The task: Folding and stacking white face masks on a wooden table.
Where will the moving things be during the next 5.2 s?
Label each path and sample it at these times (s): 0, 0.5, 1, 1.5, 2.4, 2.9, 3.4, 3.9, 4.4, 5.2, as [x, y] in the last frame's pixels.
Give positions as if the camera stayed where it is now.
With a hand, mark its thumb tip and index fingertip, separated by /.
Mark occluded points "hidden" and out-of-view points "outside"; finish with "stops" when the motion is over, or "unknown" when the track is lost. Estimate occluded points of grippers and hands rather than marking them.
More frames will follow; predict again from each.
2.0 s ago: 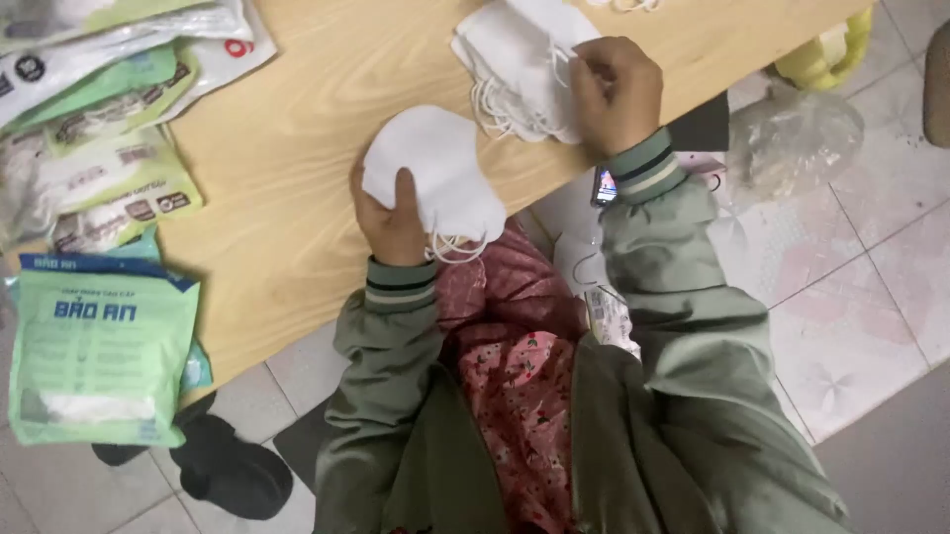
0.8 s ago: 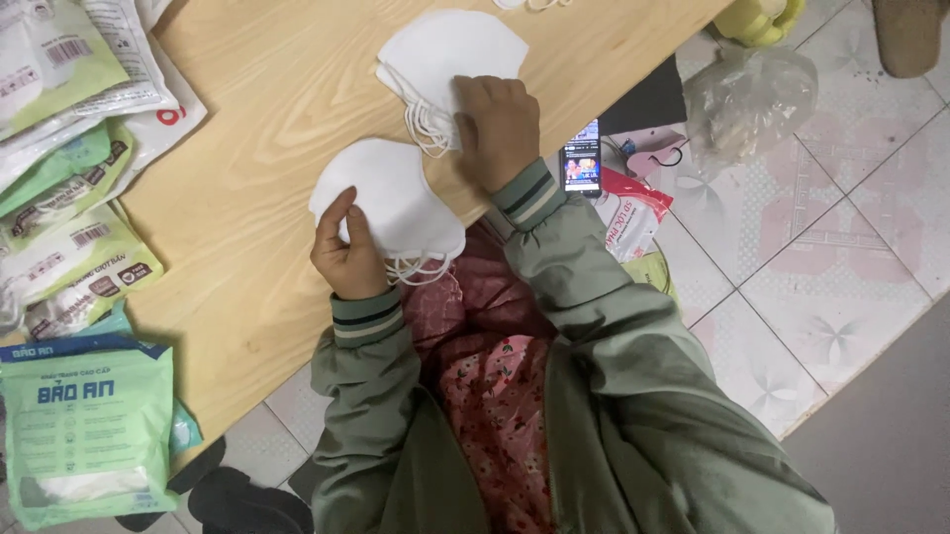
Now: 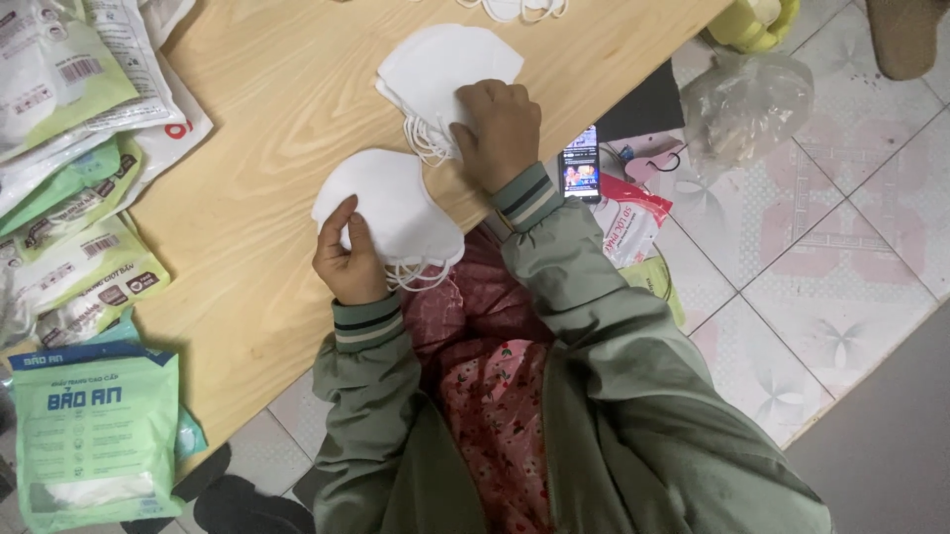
white face mask: [450, 77] [451, 78] [455, 93] [371, 209] hidden hidden hidden hidden hidden hidden
white face mask: hidden hidden hidden [462, 90] [438, 90] [391, 191] [377, 206] hidden hidden hidden
left hand: [356, 219]/[351, 201] [355, 219]/[351, 200] [354, 222]/[350, 204] [349, 214]/[346, 207] [361, 221]/[344, 203] [307, 228]/[335, 194] [346, 215]/[297, 198] [353, 215]/[341, 195] stops
right hand: [459, 127]/[459, 91] [462, 109]/[464, 104] [482, 126]/[475, 107] [406, 228]/[394, 220] [479, 125]/[487, 79] [426, 188]/[428, 168] [420, 218]/[417, 198] [418, 203]/[415, 183] [459, 145]/[462, 107] [471, 137]/[483, 95]

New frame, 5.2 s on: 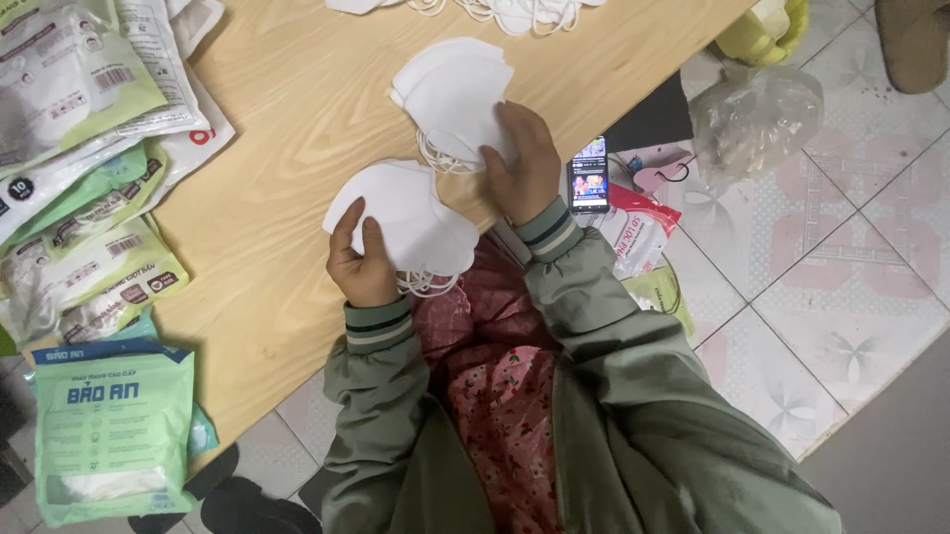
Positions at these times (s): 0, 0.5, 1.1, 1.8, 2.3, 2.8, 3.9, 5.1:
white face mask: [457, 107] [461, 113] [403, 202] [401, 214] [401, 212] [409, 197] hidden hidden
left hand: [370, 219]/[359, 201] [371, 219]/[360, 202] [349, 229]/[358, 209] [363, 219]/[362, 202] [363, 216]/[365, 204] [343, 219]/[357, 200] [378, 221]/[371, 207] [378, 222]/[372, 209]
right hand: [485, 144]/[498, 104] [494, 146]/[495, 117] [442, 200]/[440, 164] [437, 193]/[437, 158] [435, 192]/[425, 175] [465, 154]/[461, 149] [484, 138]/[482, 127] [473, 157]/[484, 142]

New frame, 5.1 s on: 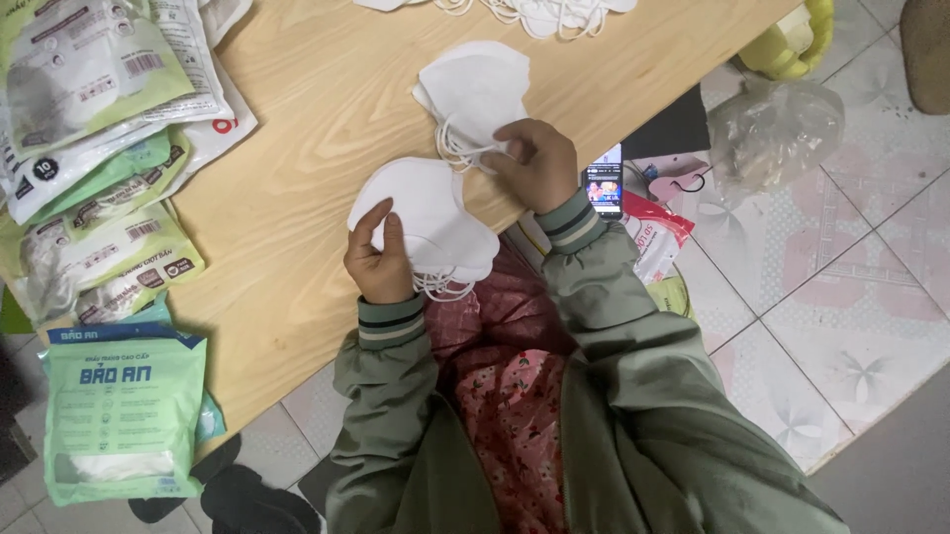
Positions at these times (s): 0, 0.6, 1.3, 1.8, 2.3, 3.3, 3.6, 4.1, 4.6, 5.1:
stack of white face masks: [423, 221] [416, 239] [418, 219] [411, 214] [417, 214] [415, 214] [420, 214] stops
white face mask: [478, 101] [426, 172] [425, 188] [422, 181] [433, 179] [422, 207] hidden hidden hidden hidden
left hand: [392, 216]/[387, 203] [359, 221]/[382, 205] [370, 214]/[373, 198] [355, 216]/[359, 200] [366, 215]/[368, 202] [374, 215]/[363, 197] [379, 214]/[369, 197] [381, 215]/[373, 197] [380, 217]/[368, 198] [388, 217]/[385, 201]
right hand: [488, 155]/[500, 141] [444, 232]/[433, 226] [476, 179]/[498, 137] [487, 175]/[512, 142] [484, 171]/[499, 140] [457, 199]/[462, 170] [475, 150]/[483, 109] [491, 146]/[490, 123] [496, 133]/[495, 110] [505, 138]/[500, 119]

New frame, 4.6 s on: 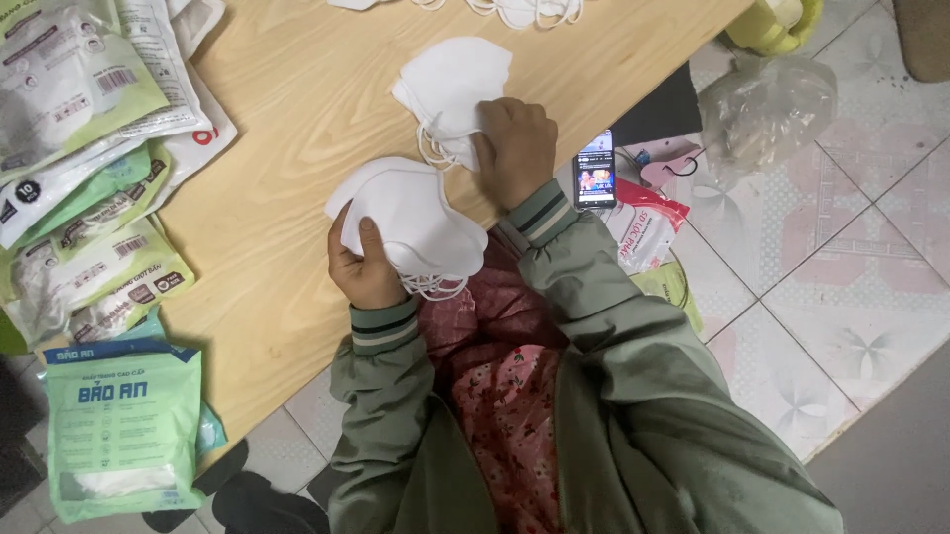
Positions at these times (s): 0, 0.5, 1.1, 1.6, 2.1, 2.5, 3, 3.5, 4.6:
stack of white face masks: [407, 221] [411, 221] [394, 235] [399, 228] [408, 227] [411, 228] [412, 230] [396, 237] [411, 235]
white face mask: [454, 90] [459, 91] [381, 215] [394, 221] hidden hidden hidden hidden hidden
white face mask: hidden hidden [456, 102] [456, 102] [456, 102] [456, 98] [457, 106] [390, 210] [410, 207]
left hand: [364, 222]/[351, 204] [373, 222]/[369, 206] [324, 233]/[353, 200] [363, 225]/[351, 207] [364, 222]/[354, 205] [368, 223]/[351, 207] [370, 223]/[352, 204] [349, 231]/[366, 216] [316, 236]/[361, 213]
right hand: [479, 131]/[478, 107] [490, 135]/[484, 115] [442, 233]/[417, 214] [445, 269]/[426, 235] [478, 167]/[467, 137] [486, 149]/[473, 136] [478, 154]/[465, 142] [431, 252]/[416, 246] [464, 177]/[456, 170]

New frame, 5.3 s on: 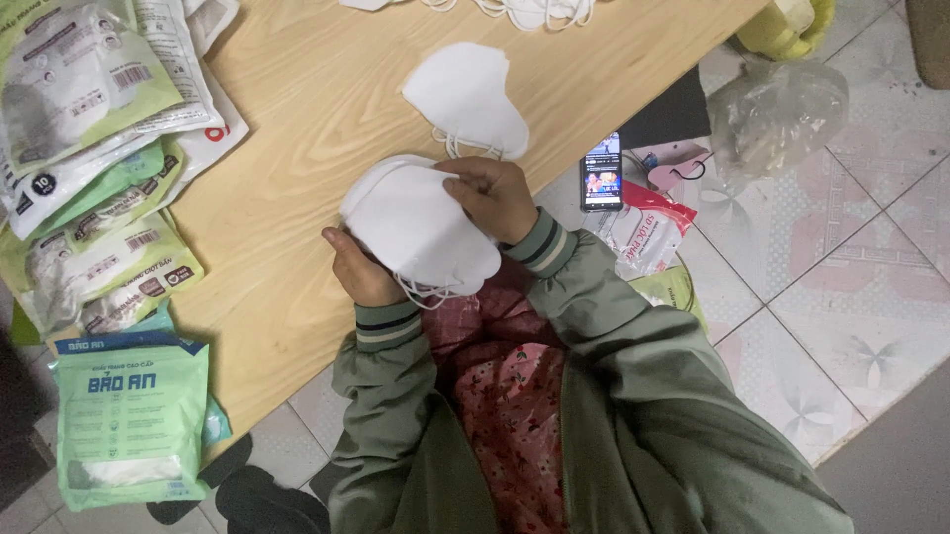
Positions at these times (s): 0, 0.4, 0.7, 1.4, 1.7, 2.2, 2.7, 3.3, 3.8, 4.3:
white face mask: [423, 224] [422, 208] [438, 189] [421, 224] hidden hidden hidden hidden hidden hidden
white face mask: [468, 98] [468, 98] [468, 98] [468, 98] [468, 98] [448, 106] [400, 215] hidden hidden hidden
white face mask: hidden hidden hidden hidden hidden hidden [466, 100] [466, 100] [460, 90] [401, 207]
left hand: [323, 220]/[355, 208] [356, 218]/[371, 213] [357, 219]/[373, 212] [369, 220]/[374, 211] [364, 216]/[369, 207] [359, 220]/[363, 209] [336, 226]/[379, 215] [367, 221]/[375, 218] [369, 223]/[358, 213] [348, 221]/[361, 199]
right hand: [451, 183]/[442, 169] [466, 166]/[458, 157] [493, 144]/[485, 139] [463, 139]/[464, 117] [483, 144]/[485, 117] [493, 129]/[487, 120] [438, 236]/[430, 230] [481, 149]/[475, 118] [484, 127]/[479, 121] [437, 230]/[444, 236]

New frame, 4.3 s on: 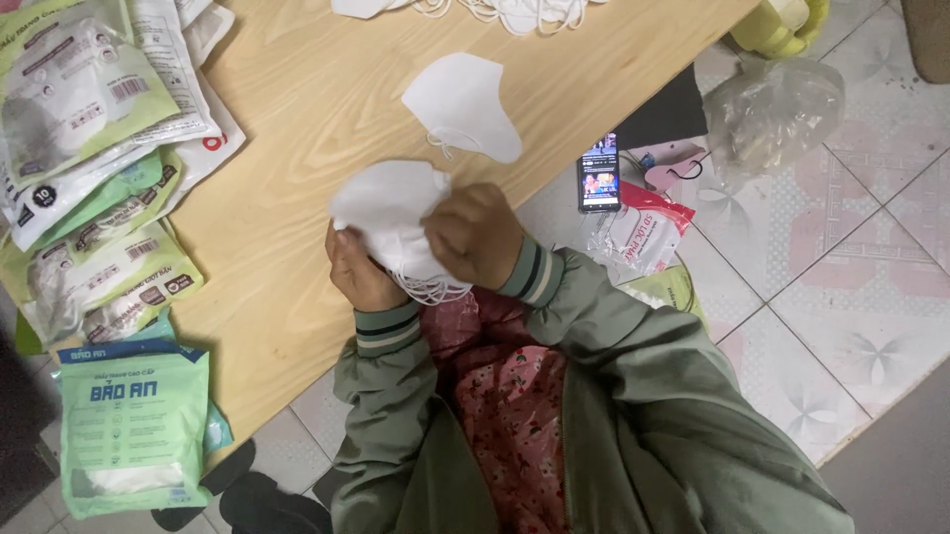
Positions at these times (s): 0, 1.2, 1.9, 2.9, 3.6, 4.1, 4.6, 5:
stack of white face masks: [398, 230] [407, 229] [395, 221] [425, 121] [470, 113] stops
white face mask: [463, 104] [436, 131] [390, 213] hidden hidden hidden hidden hidden
white face mask: hidden hidden hidden [353, 230] [379, 230] [383, 229] [393, 225] hidden
white face mask: hidden hidden hidden hidden [464, 108] [457, 105] [449, 83] [422, 236]
left hand: [340, 224]/[353, 201] [360, 224]/[347, 209] [351, 228]/[341, 206] [315, 248]/[304, 241] [341, 241]/[309, 219] [350, 233]/[333, 219] [354, 238]/[338, 218] [323, 249]/[355, 230]
right hand: [428, 230]/[435, 236] [467, 148]/[458, 134] [418, 253]/[404, 239] [446, 184]/[428, 135] [468, 82]/[478, 29] [470, 83]/[471, 49] [494, 19]/[493, 8] [436, 187]/[428, 171]

